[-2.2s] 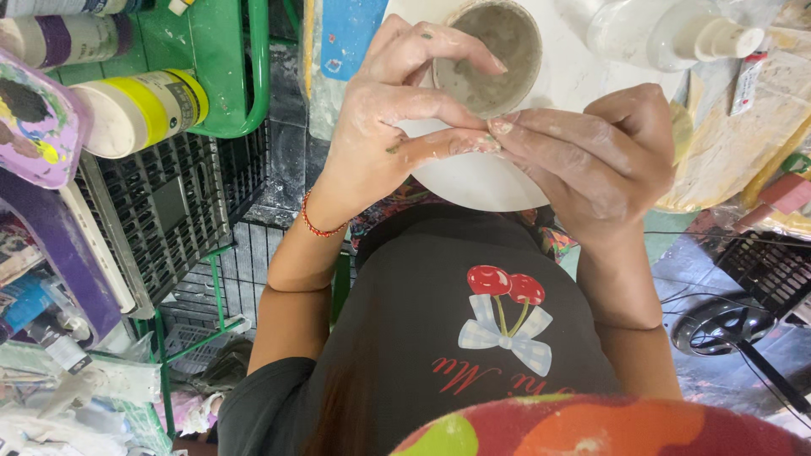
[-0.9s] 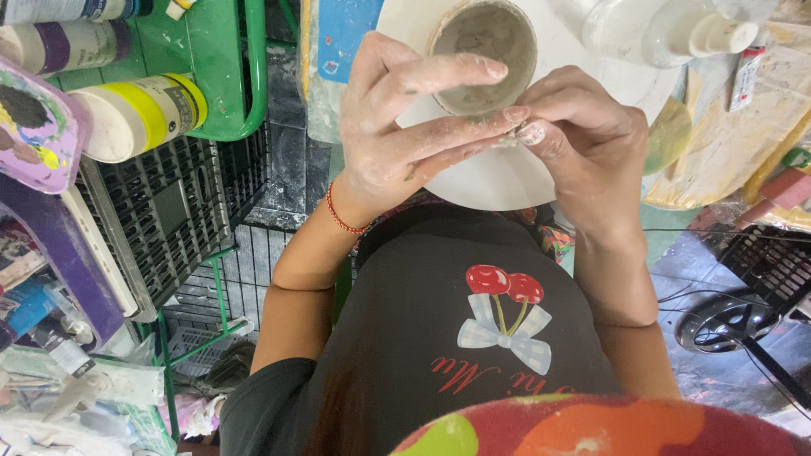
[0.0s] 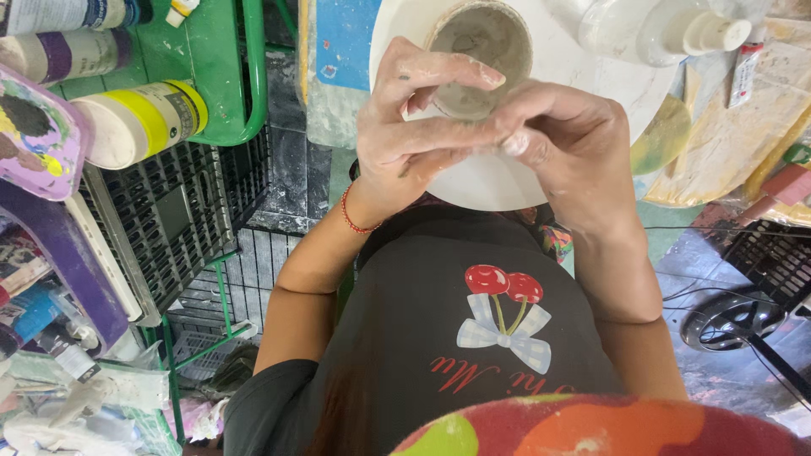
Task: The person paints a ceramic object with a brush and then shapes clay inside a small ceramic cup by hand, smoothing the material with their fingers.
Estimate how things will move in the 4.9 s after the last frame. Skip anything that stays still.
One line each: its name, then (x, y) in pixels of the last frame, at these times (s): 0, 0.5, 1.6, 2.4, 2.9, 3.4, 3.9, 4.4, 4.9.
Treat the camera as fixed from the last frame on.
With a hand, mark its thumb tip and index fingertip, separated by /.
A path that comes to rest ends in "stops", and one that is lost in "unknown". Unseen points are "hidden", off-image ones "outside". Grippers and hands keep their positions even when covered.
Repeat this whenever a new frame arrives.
small lump of grey clay: (502, 139) (505, 144) (506, 126) (508, 120) (504, 122) (493, 104) (482, 86) (471, 77) hidden
left hand: (491, 150)/(498, 134) (492, 156)/(493, 134) (487, 137)/(503, 104) (488, 133)/(493, 108) (496, 129)/(504, 98) (475, 87)/(499, 67) (470, 87)/(472, 66) (465, 83)/(459, 73) (437, 65)/(433, 61)
right hand: (501, 140)/(503, 141) (505, 133)/(515, 124) (513, 118)/(510, 116) (516, 123)/(512, 115) (515, 107)/(520, 101) (535, 86)/(514, 70) (533, 99)/(566, 103) (620, 108)/(764, 124) (594, 122)/(691, 141)

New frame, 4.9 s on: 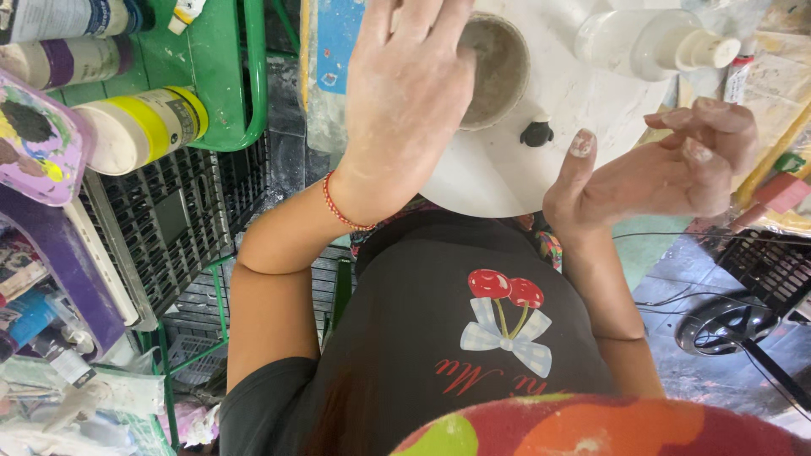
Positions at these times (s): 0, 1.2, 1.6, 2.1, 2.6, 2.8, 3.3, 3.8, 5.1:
small lump of grey clay: hidden hidden hidden hidden hidden hidden hidden (481, 126) (469, 138)
left hand: (441, 71)/(437, 67) (446, 107)/(450, 104) (464, 114)/(448, 106) (461, 140)/(444, 122) (457, 127)/(456, 107) (465, 109)/(467, 89) (467, 109)/(469, 96) (462, 122)/(462, 115) (461, 137)/(461, 125)
right hand: (596, 129)/(694, 151) (458, 144)/(514, 68) (459, 145)/(514, 70) (459, 146)/(515, 73) (458, 145)/(517, 80) (458, 145)/(514, 73) (457, 142)/(511, 75) (460, 144)/(509, 79) (457, 150)/(504, 88)

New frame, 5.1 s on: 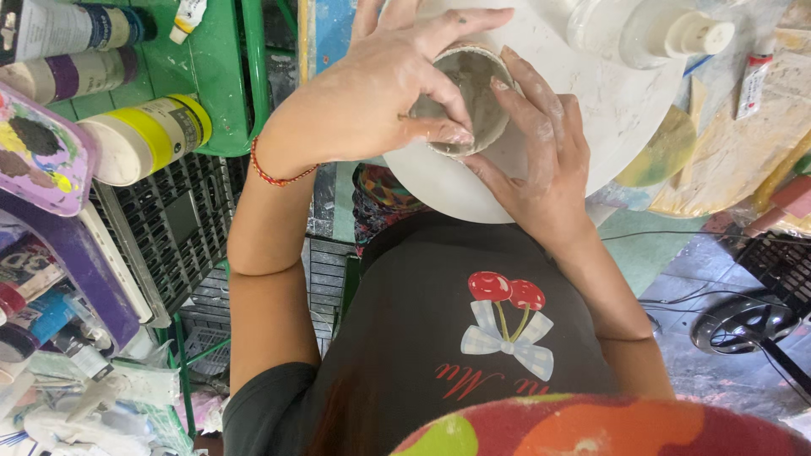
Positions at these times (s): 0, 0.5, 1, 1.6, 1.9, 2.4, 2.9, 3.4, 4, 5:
small lump of grey clay: (466, 141) (488, 129) (498, 161) (504, 190) (501, 192) (501, 199) (500, 212) (497, 205) (494, 197) (501, 180)
left hand: (458, 140)/(458, 127) (468, 136)/(472, 113) (493, 170)/(484, 149) (495, 214)/(508, 171) (486, 201)/(505, 171) (472, 205)/(500, 186) (481, 217)/(509, 202) (464, 192)/(498, 156) (471, 196)/(505, 179) (467, 173)/(509, 165)
right hand: (455, 152)/(501, 90) (471, 163)/(525, 108) (492, 170)/(519, 156) (522, 185)/(507, 186) (518, 182)/(496, 176) (501, 198)/(504, 188) (501, 202)/(502, 200) (496, 211)/(500, 174) (493, 188)/(500, 180) (502, 180)/(497, 159)

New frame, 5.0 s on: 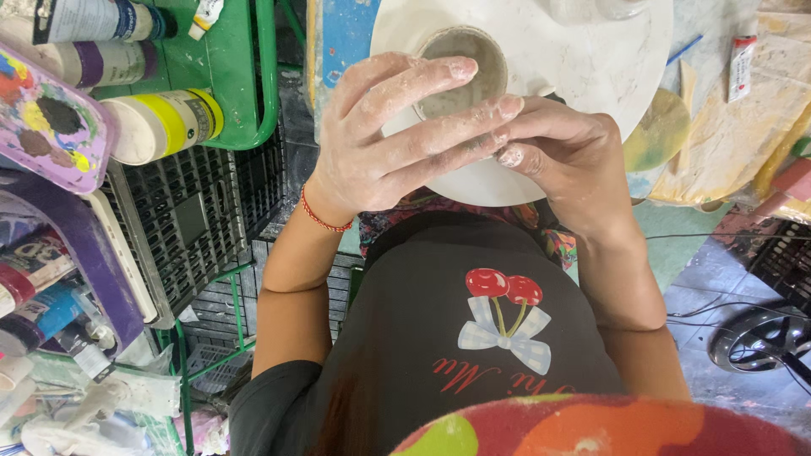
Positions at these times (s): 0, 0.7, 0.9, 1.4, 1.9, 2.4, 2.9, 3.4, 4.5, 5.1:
small lump of grey clay: (498, 151) (486, 147) (483, 148) (484, 164) (490, 162) (486, 179) (500, 140) (491, 158) (500, 141) (491, 161)
left hand: (465, 141)/(504, 127) (467, 140)/(490, 117) (467, 148)/(487, 129) (476, 177)/(504, 142) (467, 165)/(495, 140) (478, 182)/(483, 162) (467, 152)/(489, 130) (465, 157)/(489, 138) (484, 155)/(497, 121) (487, 174)/(493, 139)
right hand: (499, 155)/(494, 136) (493, 143)/(494, 129) (494, 144)/(493, 131) (492, 158)/(498, 152) (498, 162)/(490, 150) (492, 173)/(494, 164) (507, 152)/(500, 134) (495, 154)/(493, 139) (503, 146)/(508, 136) (497, 150)/(500, 148)

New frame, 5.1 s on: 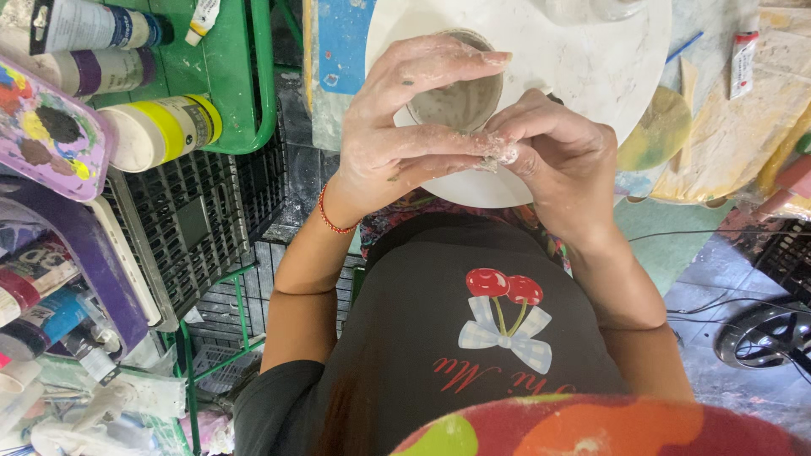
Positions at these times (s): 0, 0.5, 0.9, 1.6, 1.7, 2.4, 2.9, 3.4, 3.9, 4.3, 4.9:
small lump of grey clay: (489, 161) (491, 139) (490, 154) (489, 148) (488, 147) (499, 147) (487, 163) (487, 164) (475, 183) stops
left hand: (485, 174)/(491, 139) (478, 151)/(484, 125) (489, 171)/(498, 124) (476, 160)/(472, 128) (479, 159)/(474, 130) (482, 165)/(486, 142) (481, 176)/(472, 143) (483, 173)/(484, 148) (466, 184)/(489, 173) (449, 172)/(494, 172) (455, 152)/(455, 92)
right hand: (495, 149)/(498, 147) (499, 156)/(498, 135) (495, 138)/(491, 129) (494, 155)/(477, 137) (495, 165)/(481, 138) (501, 143)/(509, 129) (485, 165)/(481, 151) (487, 171)/(479, 155) (487, 195)/(477, 171) (486, 186)/(479, 157) (477, 170)/(497, 168)

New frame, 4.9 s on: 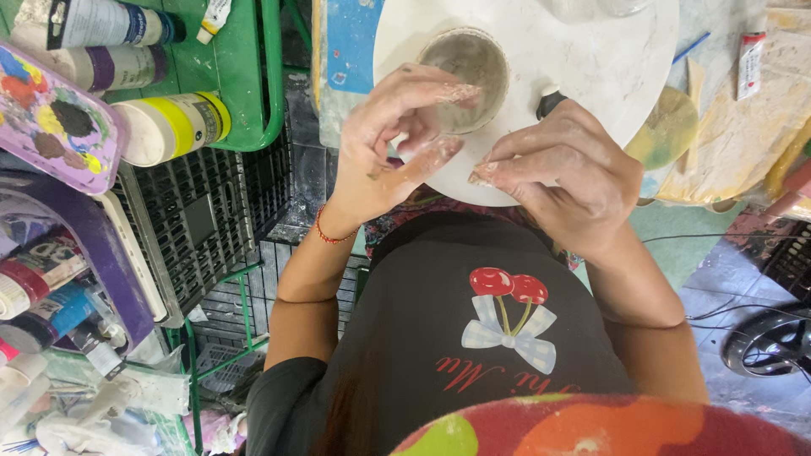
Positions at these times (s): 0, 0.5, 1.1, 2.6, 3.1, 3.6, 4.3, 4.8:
small lump of grey clay: (479, 177) (488, 170) (483, 172) (574, 159) (524, 166) (511, 165) (520, 179) (501, 181)
left hand: (457, 150)/(458, 90) (476, 181)/(483, 155) (475, 183)/(484, 164) (442, 124)/(510, 146) (505, 172)/(522, 151) (500, 171)/(505, 164) (505, 186)/(511, 174) (492, 193)/(502, 179)
right hand: (480, 167)/(500, 165) (479, 167)/(497, 153) (495, 174)/(498, 160) (559, 170)/(599, 147) (514, 172)/(544, 158) (503, 180)/(522, 157) (538, 171)/(518, 159) (488, 198)/(507, 161)

